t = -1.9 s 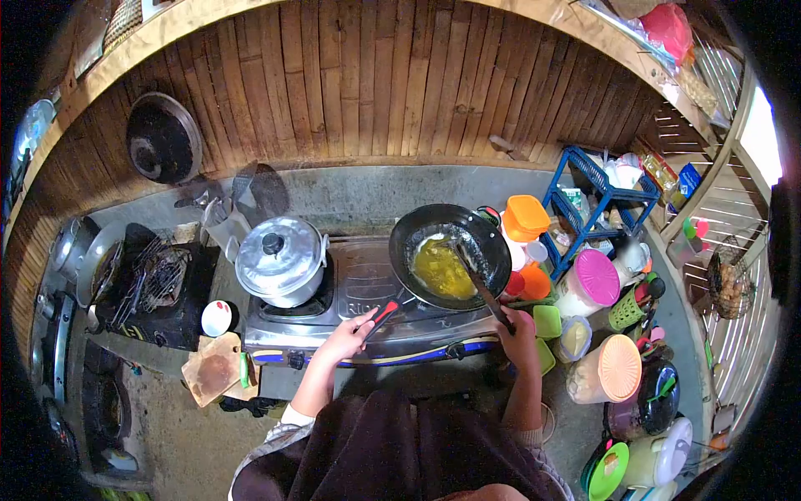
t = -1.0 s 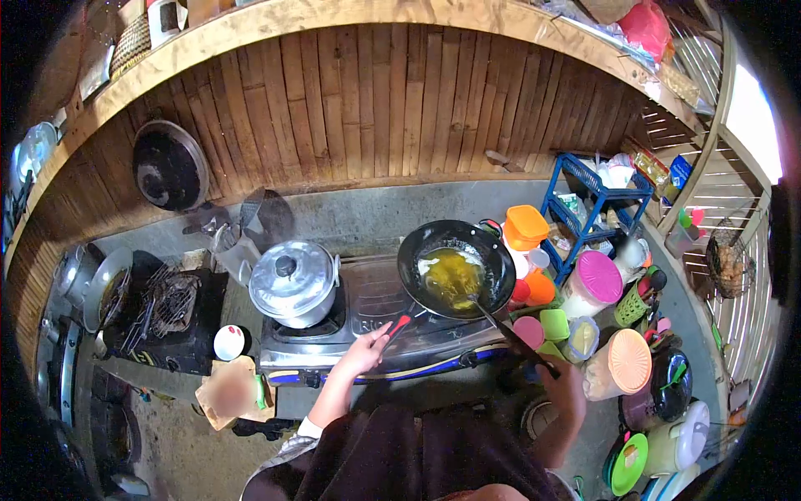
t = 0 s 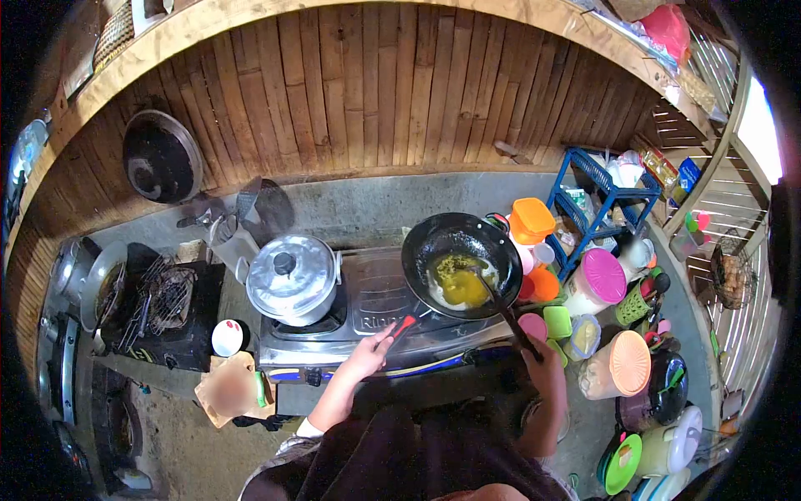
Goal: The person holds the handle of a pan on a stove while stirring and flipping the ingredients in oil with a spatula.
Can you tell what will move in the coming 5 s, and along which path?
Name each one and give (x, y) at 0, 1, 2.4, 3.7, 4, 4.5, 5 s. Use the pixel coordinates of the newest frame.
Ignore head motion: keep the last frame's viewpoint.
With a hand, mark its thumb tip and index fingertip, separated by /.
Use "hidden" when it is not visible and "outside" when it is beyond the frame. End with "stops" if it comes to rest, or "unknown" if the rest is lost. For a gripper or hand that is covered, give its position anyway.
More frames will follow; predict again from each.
long dark-handled spatula: (506, 312) (490, 296) (506, 308) (537, 318) (519, 303) (494, 291) (530, 321)
right hand: (524, 350)/(529, 332) (511, 330)/(514, 312) (537, 341)/(538, 324) (575, 345)/(575, 330) (550, 332)/(552, 315) (515, 324)/(518, 310) (563, 350)/(563, 332)

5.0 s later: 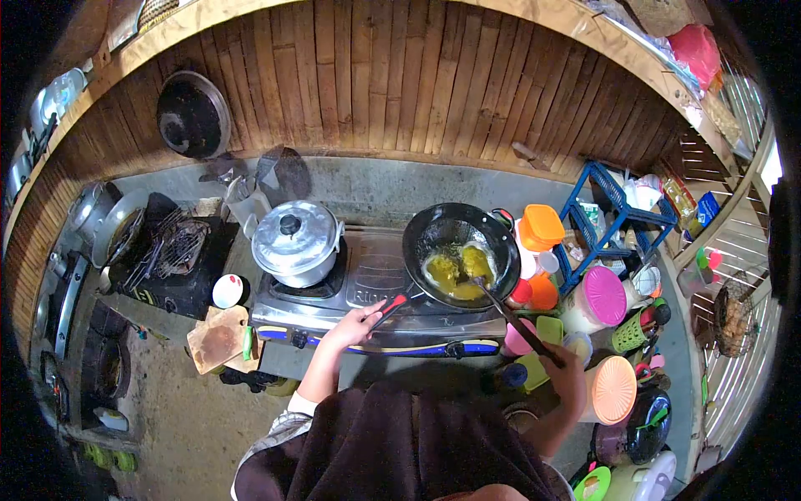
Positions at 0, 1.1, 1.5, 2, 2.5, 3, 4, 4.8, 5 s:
long dark-handled spatula: (514, 321) (488, 288) (515, 315) (517, 331) (481, 296) (487, 310) (498, 297) (502, 325) (518, 336)
right hand: (542, 357)/(546, 339) (502, 325)/(507, 309) (537, 352)/(541, 337) (542, 366)/(548, 350) (501, 330)/(507, 314) (501, 348)/(506, 335) (514, 338)/(518, 324) (528, 360)/(534, 346) (547, 371)/(551, 355)

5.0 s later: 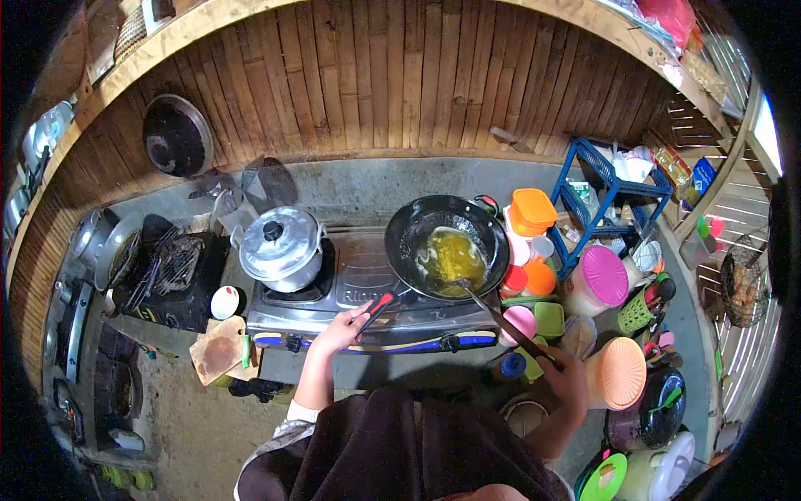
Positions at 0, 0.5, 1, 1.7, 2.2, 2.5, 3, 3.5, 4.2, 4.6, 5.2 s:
long dark-handled spatula: (507, 324) (495, 302) (475, 285) (517, 322) (490, 295) (475, 284) (496, 302) (494, 302) (468, 291) (493, 309) (488, 289)
right hand: (541, 358)/(545, 341) (525, 337)/(525, 325) (494, 320)/(498, 302) (553, 353)/(554, 341) (509, 338)/(516, 321) (490, 326)/(498, 306) (520, 340)/(525, 325) (524, 335)/(528, 323) (488, 330)/(495, 312) (531, 337)/(533, 329) (502, 324)/(513, 306)

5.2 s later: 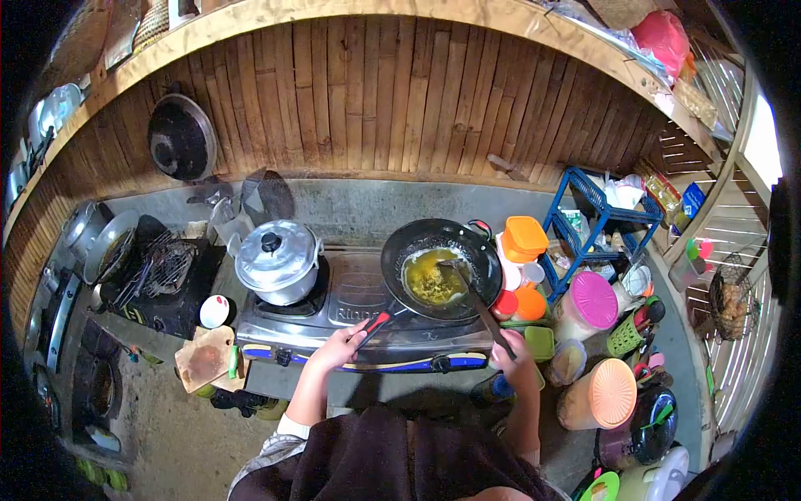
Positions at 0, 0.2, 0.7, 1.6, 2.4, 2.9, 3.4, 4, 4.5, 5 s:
long dark-handled spatula: (482, 309) (470, 307) (492, 329) (475, 297) (505, 329) (489, 308) (468, 302) (507, 334) (479, 306) (479, 311)
right hand: (495, 344)/(505, 326) (480, 344)/(487, 327) (523, 364)/(528, 349) (488, 332)/(495, 316) (539, 358)/(539, 340) (514, 341)/(515, 323) (483, 336)/(488, 317) (540, 363)/(540, 347) (496, 341)/(502, 323) (495, 344)/(502, 329)

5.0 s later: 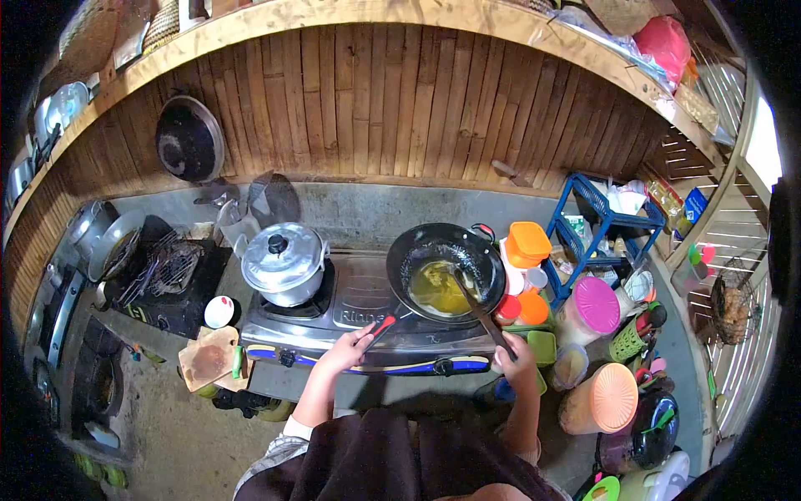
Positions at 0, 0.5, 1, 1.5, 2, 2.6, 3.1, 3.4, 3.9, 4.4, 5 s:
long dark-handled spatula: (482, 314) (510, 338) (478, 313) (474, 309) (500, 326) (477, 304) (477, 311) (496, 328) (494, 321) (465, 305) (486, 318)
right hand: (497, 347)/(504, 333) (539, 361)/(542, 355) (496, 340)/(504, 328) (486, 338)/(493, 324) (540, 345)/(539, 344) (488, 335)/(496, 322) (493, 343)/(500, 331) (535, 346)/(535, 345) (529, 345)/(528, 343) (474, 342)/(479, 328) (528, 346)/(529, 341)

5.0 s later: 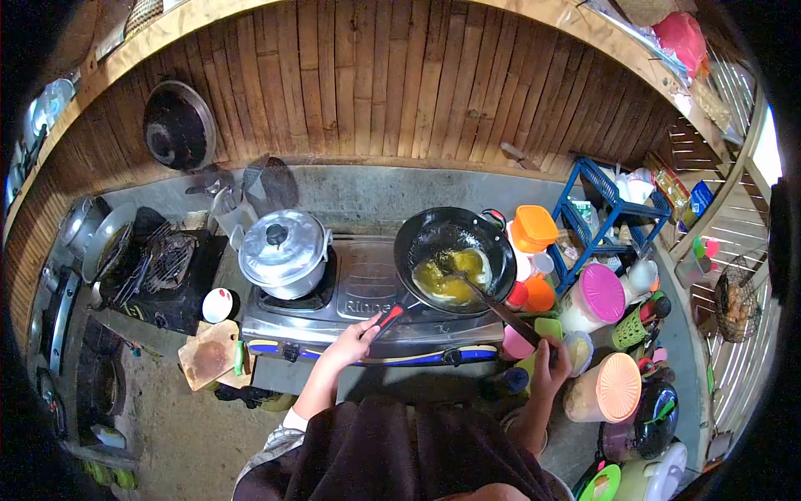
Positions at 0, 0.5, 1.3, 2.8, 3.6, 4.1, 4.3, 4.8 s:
long dark-handled spatula: (501, 311) (496, 311) (487, 297) (473, 299) (512, 336) (498, 309) (484, 294) (480, 279)
right hand: (543, 340)/(543, 334) (531, 340)/(533, 334) (505, 336)/(511, 321) (483, 331)/(487, 317) (556, 365)/(553, 366) (526, 343)/(530, 333) (510, 332)/(513, 324) (498, 312)/(500, 290)

